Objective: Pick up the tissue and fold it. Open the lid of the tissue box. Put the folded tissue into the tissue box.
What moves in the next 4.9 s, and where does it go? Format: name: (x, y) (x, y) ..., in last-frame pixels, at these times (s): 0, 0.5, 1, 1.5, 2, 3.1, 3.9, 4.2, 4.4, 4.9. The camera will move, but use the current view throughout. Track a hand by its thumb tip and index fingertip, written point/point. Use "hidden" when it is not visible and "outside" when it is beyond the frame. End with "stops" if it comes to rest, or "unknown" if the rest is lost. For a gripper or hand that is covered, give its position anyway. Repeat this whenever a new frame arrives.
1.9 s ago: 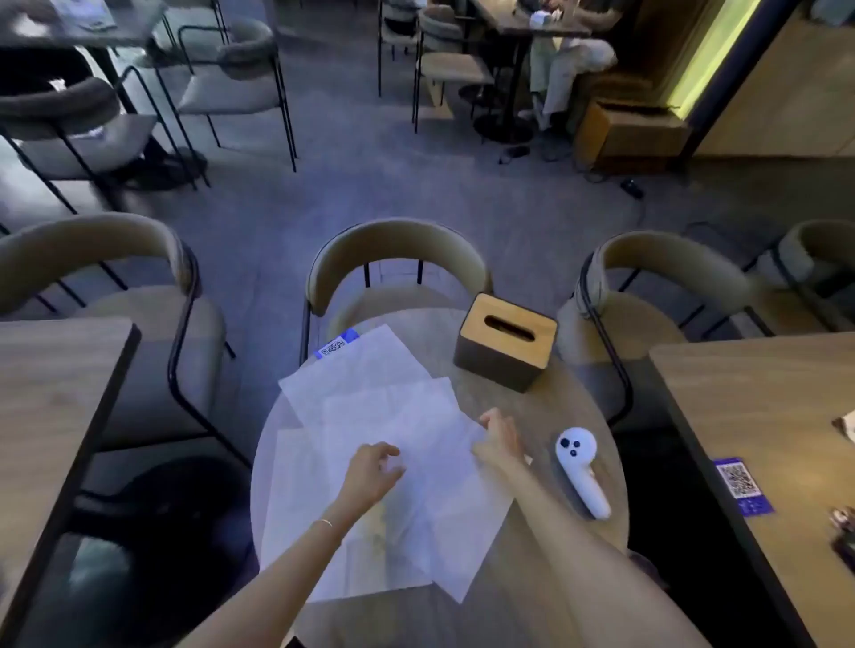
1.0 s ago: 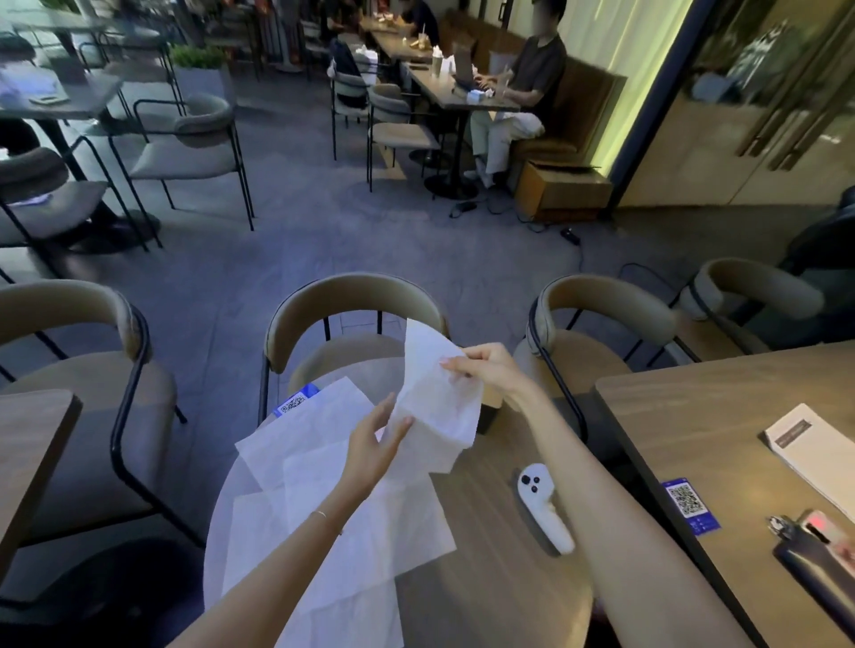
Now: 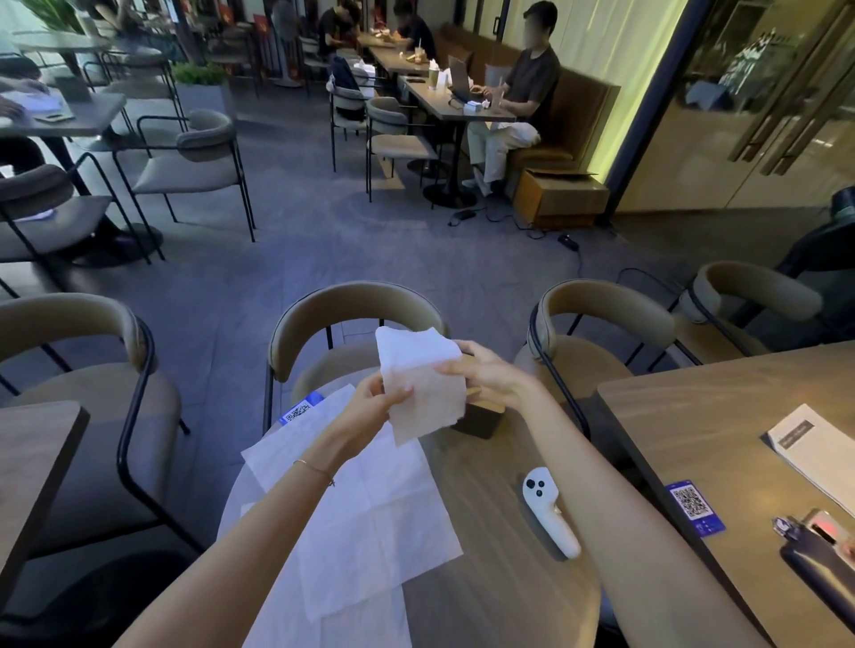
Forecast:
white paper tissue: (421, 382) (420, 384) (412, 380) (431, 426) (440, 438) (412, 440) (493, 358) (497, 377) (493, 389) (483, 388)
slotted wooden tissue box lid: (484, 401) (484, 401) (463, 361) (465, 354) (469, 365) (400, 368) (411, 380) stops
left hand: (413, 380)/(421, 367) (403, 361)/(404, 360) (403, 362)/(395, 358) (440, 402)/(419, 365) (447, 409)/(430, 378) (410, 423)/(404, 422) (477, 365)/(457, 350) (479, 386)/(485, 373) (472, 396)/(479, 396) (467, 382)/(471, 369)
right hand: (430, 365)/(446, 348) (436, 370)/(435, 350) (454, 349)/(452, 362) (437, 382)/(450, 376) (434, 388)/(456, 384) (389, 407)/(395, 392) (489, 360)/(494, 361) (494, 387)/(503, 383) (500, 403)/(506, 399) (497, 378)/(503, 369)

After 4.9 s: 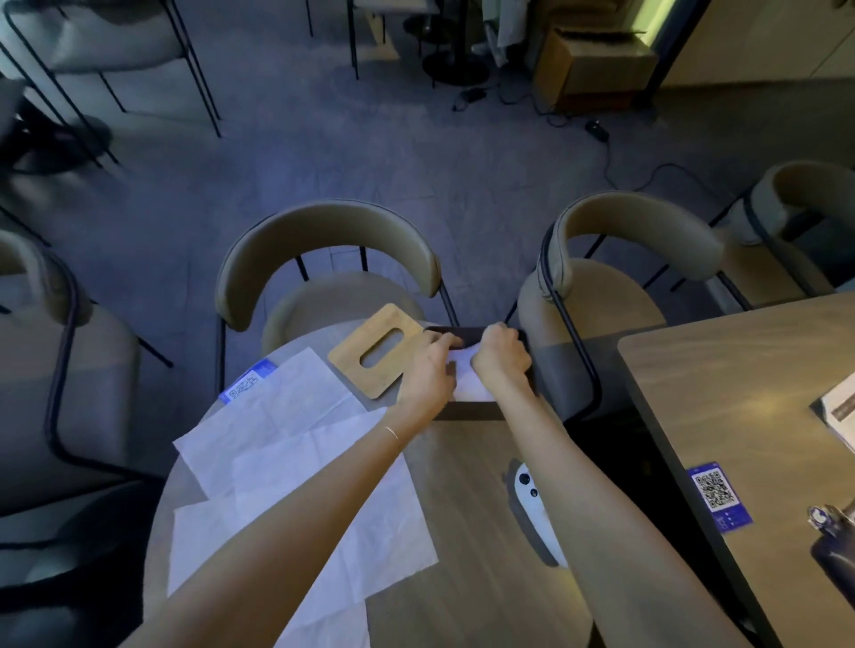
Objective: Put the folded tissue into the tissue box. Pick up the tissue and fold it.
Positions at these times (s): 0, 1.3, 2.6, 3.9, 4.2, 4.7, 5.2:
white paper tissue: (468, 374) (467, 398) (467, 398) (467, 398) (467, 398) (467, 398) hidden
white paper tissue: (262, 414) (340, 402) (443, 337) (407, 359) (415, 365) (475, 339) (480, 370)
left hand: (449, 360)/(456, 339) (303, 448)/(263, 436) (349, 295)/(347, 273) (420, 337)/(424, 334) (409, 310)/(416, 319) (453, 338)/(426, 308) (453, 360)/(454, 355)
right hand: (490, 348)/(500, 333) (381, 363)/(380, 364) (532, 287)/(541, 296) (411, 329)/(430, 332) (421, 341)/(439, 352) (491, 342)/(493, 338) (502, 365)/(503, 355)

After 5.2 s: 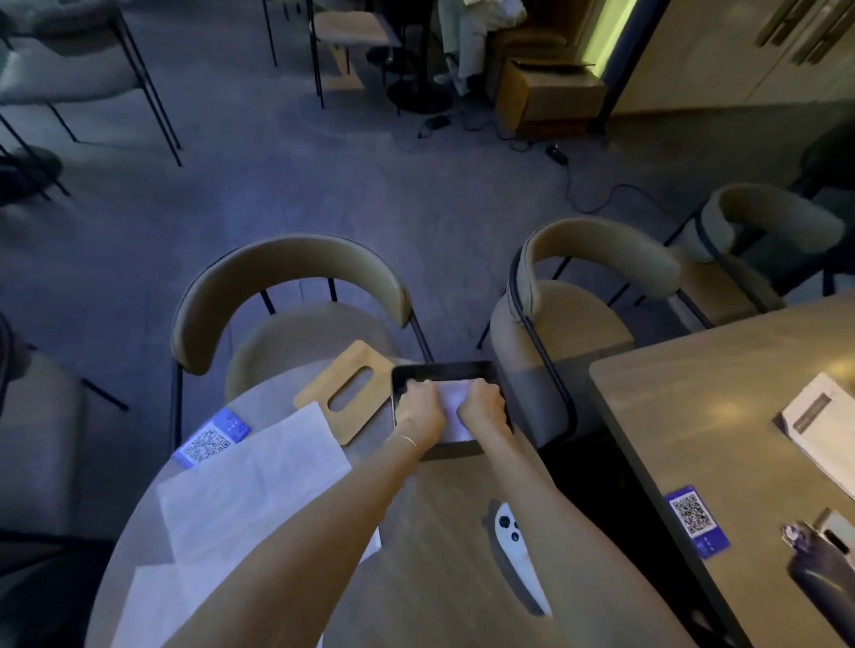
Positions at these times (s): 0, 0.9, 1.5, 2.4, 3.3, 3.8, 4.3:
white paper tissue: (261, 497) (269, 519) (254, 538) (328, 467) (367, 418) (451, 396) (450, 408)
left hand: (426, 401)/(427, 394) (261, 536)/(245, 502) (240, 492)/(298, 529) (340, 426)/(359, 416) (333, 352)/(353, 362) (435, 392)/(422, 372) (423, 399)/(417, 397)
right hand: (476, 402)/(477, 390) (335, 459)/(318, 452) (312, 481)/(320, 478) (348, 396)/(352, 374) (380, 398)/(388, 388) (468, 387)/(468, 375) (468, 402)/(473, 391)

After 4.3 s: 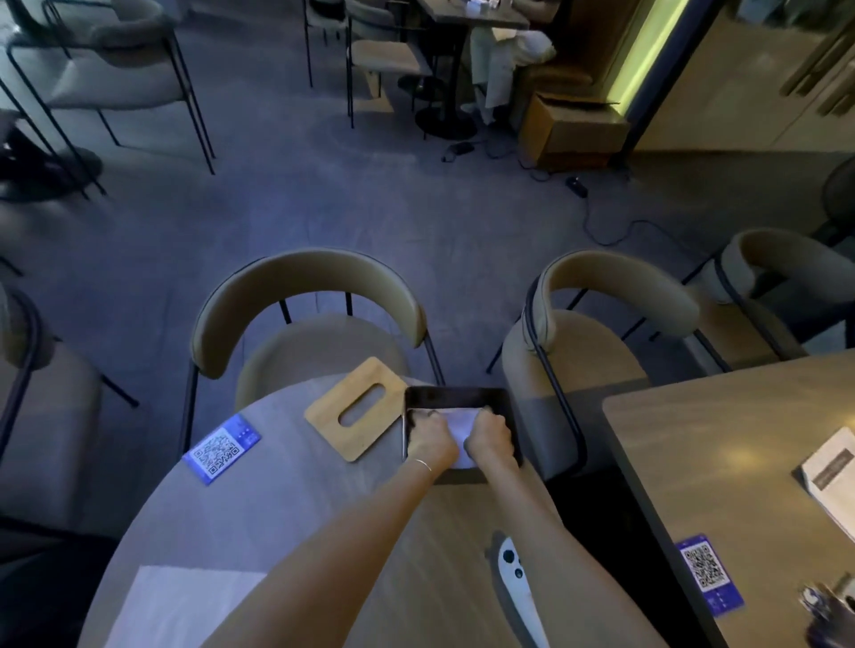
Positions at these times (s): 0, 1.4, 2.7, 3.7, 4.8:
white paper tissue: (460, 433) (477, 432) (477, 432) (477, 432) hidden
white paper tissue: (180, 608) outside (375, 499) (374, 511) (471, 430)
left hand: (433, 422)/(428, 419) outside/(226, 617) (365, 452)/(383, 459) (383, 477)/(380, 451) (449, 431)/(451, 402)
right hand: (478, 428)/(484, 417) (288, 635)/(288, 603) (348, 384)/(381, 379) (381, 385)/(394, 366) (493, 419)/(489, 415)

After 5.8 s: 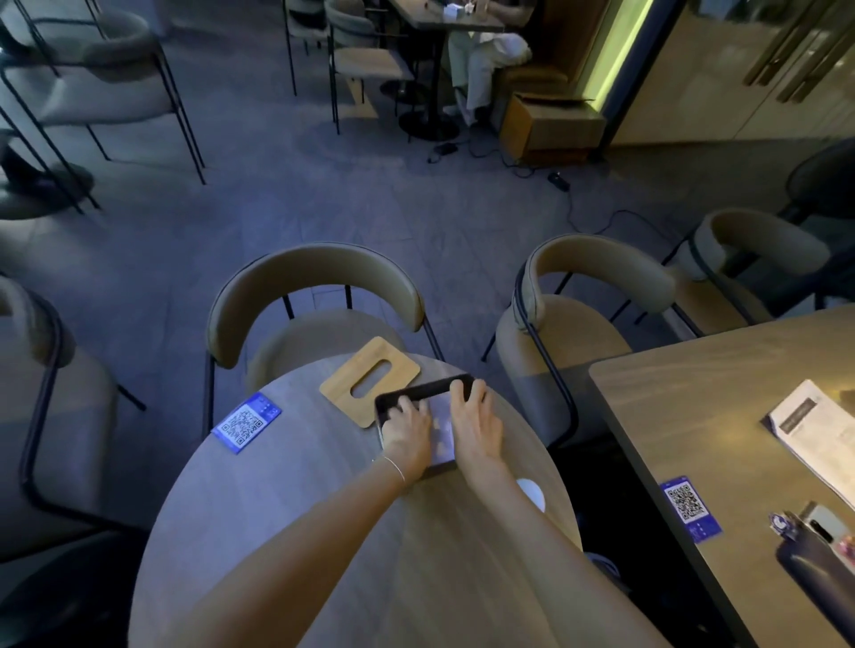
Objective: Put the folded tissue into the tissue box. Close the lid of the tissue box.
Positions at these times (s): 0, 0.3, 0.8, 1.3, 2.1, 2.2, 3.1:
white paper tissue: (440, 425) (405, 479) (383, 522) (379, 521) (379, 521) (379, 521) hidden
slotted wooden tissue box lid: (370, 379) (370, 379) (370, 379) (365, 376) (371, 416) (372, 412) (371, 516)
dark gray tissue box: (430, 430) (404, 475) (383, 512) (382, 524) stops
left hand: (417, 429)/(415, 394) (377, 476)/(385, 433) (354, 513)/(354, 469) (339, 408)/(337, 415) (345, 415)/(325, 408) (346, 410)/(325, 402) (337, 511)/(309, 464)
right hand: (457, 416)/(457, 388) (425, 470)/(411, 438) (403, 509)/(400, 480) (360, 407)/(361, 392) (403, 404)/(417, 373) (406, 401)/(417, 368) (396, 505)/(417, 457)

